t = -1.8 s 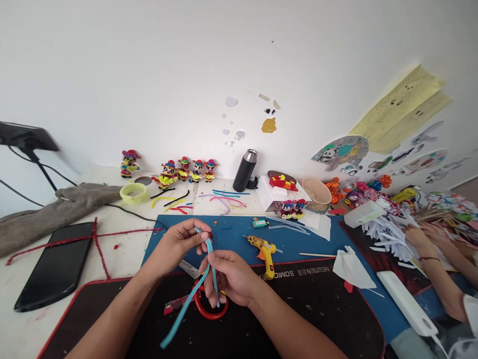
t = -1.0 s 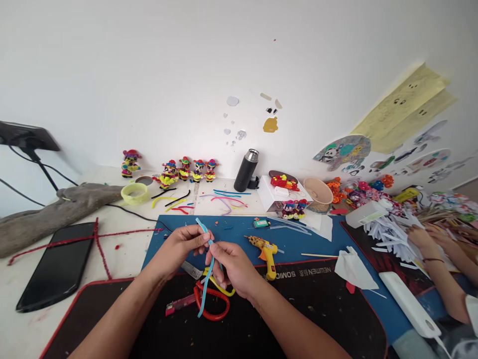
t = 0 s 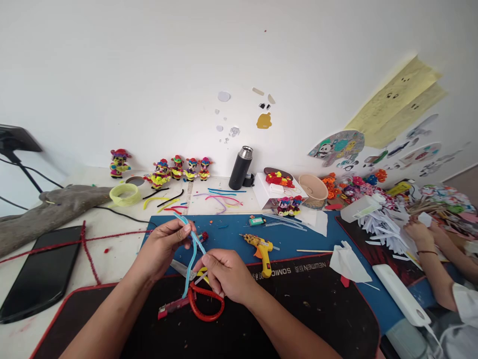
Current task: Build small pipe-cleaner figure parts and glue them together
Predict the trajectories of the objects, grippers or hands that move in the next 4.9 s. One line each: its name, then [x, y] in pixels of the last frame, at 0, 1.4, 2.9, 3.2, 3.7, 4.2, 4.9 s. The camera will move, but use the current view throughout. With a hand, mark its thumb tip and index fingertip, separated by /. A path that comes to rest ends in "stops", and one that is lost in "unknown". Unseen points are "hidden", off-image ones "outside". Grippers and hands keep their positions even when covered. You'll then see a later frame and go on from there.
light blue pipe cleaner: [194, 249] [181, 228] [202, 212] [202, 212] [204, 214] [208, 218] [209, 219]
light blue pipe cleaner: [200, 246] [216, 246] [222, 226] [215, 221] [214, 224] [219, 226] [219, 224]
small red and pink figure part: [202, 237] [202, 237] [200, 227] [203, 228] [208, 232] [218, 234] [220, 238]
left hand: [196, 226]/[194, 230] [177, 210]/[177, 214] [208, 231]/[196, 226] [210, 231]/[197, 227] [208, 236]/[200, 233] [211, 232]/[209, 229] [213, 233]/[208, 235]
right hand: [203, 253]/[193, 274] [220, 251]/[216, 265] [223, 228]/[217, 239] [215, 219]/[208, 230] [211, 226]/[207, 229] [215, 230]/[208, 223] [216, 230]/[208, 228]

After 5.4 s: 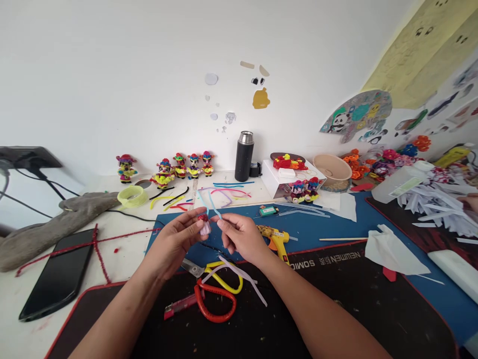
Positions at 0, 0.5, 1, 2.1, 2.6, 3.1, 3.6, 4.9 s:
light blue pipe cleaner: [219, 215] [209, 228] [213, 227] [216, 218] [210, 225] [211, 228] stops
small red and pink figure part: [205, 225] [194, 220] [197, 226] [206, 221] [207, 218] [208, 219] [207, 221] [189, 211]
left hand: [208, 221]/[206, 210] [195, 216]/[196, 210] [200, 221]/[202, 214] [204, 219]/[198, 213] [207, 223]/[203, 212] [204, 219]/[203, 214] [206, 219]/[203, 219] [186, 209]/[184, 208]
right hand: [217, 219]/[211, 223] [210, 234]/[215, 248] [209, 233]/[214, 243] [215, 222]/[212, 228] [214, 229]/[211, 235] [214, 231]/[209, 235] [209, 236]/[209, 231] [226, 262]/[232, 257]

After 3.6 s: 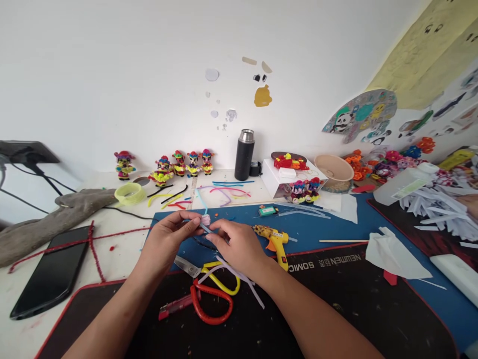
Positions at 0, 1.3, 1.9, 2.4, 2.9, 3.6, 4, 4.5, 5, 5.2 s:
light blue pipe cleaner: [208, 230] [209, 229] [205, 227] [209, 231] [214, 246] [198, 220] [201, 222] stops
small red and pink figure part: [205, 220] [186, 210] [182, 211] [190, 215] [203, 227] [195, 215] [195, 216] [199, 212] stops
pale lilac pipe cleaners: [237, 272] [237, 272] [239, 268] [248, 213] [260, 183] [229, 192] stops
left hand: [203, 218]/[201, 218] [183, 208]/[181, 207] [179, 209]/[179, 207] [187, 212]/[185, 214] [201, 220]/[202, 225] [193, 212]/[191, 215] [194, 212]/[190, 214] [197, 217]/[193, 208] stops
right hand: [206, 236]/[207, 231] [223, 263]/[230, 258] [239, 269]/[242, 275] [246, 211]/[250, 221] [257, 182]/[258, 190] [197, 221]/[198, 228] [199, 230]/[201, 237] [204, 221]/[205, 235] [204, 225]/[208, 240] [205, 225]/[207, 239]

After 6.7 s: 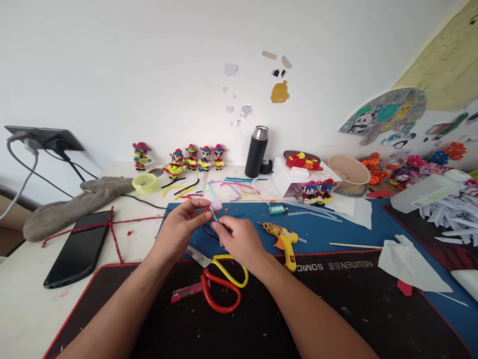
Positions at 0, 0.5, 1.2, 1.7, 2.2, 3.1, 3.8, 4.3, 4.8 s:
light blue pipe cleaner: [213, 195] [213, 197] [213, 200] [211, 202] [212, 202] [207, 203] [207, 202] [207, 204] [211, 202]
light blue pipe cleaner: [214, 215] [215, 219] [238, 238] [232, 248] [224, 242] [216, 234] [222, 238] stops
small red and pink figure part: [215, 205] [214, 209] [211, 222] [208, 229] [208, 221] [199, 218] [208, 223] stops
yellow hot glue gun: [285, 239] [285, 239] [285, 239] [285, 239] [285, 239] [285, 239] [283, 241] [285, 240] [266, 217]
left hand: [215, 212]/[210, 203] [215, 212]/[209, 205] [214, 216]/[217, 209] [215, 216]/[212, 226] [212, 211]/[210, 216] [204, 208]/[207, 213] [209, 213]/[215, 216] [212, 217]/[215, 219] [213, 215]/[215, 222]
right hand: [214, 224]/[215, 236] [211, 225]/[213, 236] [223, 209]/[219, 229] [214, 217]/[216, 238] [211, 220]/[211, 236] [215, 227]/[215, 241] [284, 247]/[294, 259] [282, 239]/[292, 255] [267, 224]/[267, 233]

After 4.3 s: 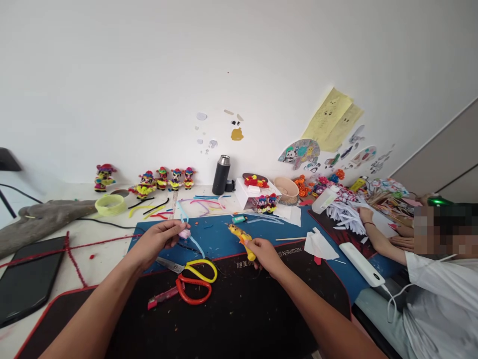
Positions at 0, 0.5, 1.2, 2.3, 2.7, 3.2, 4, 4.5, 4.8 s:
yellow hot glue gun: [245, 240] [230, 223] [215, 215] [213, 219] stops
right hand: [243, 239]/[250, 251] [231, 226]/[231, 235] [213, 214]/[216, 234] [207, 221]/[201, 233] [208, 220]/[202, 230] [209, 219]/[202, 232] [205, 222]/[204, 237] stops

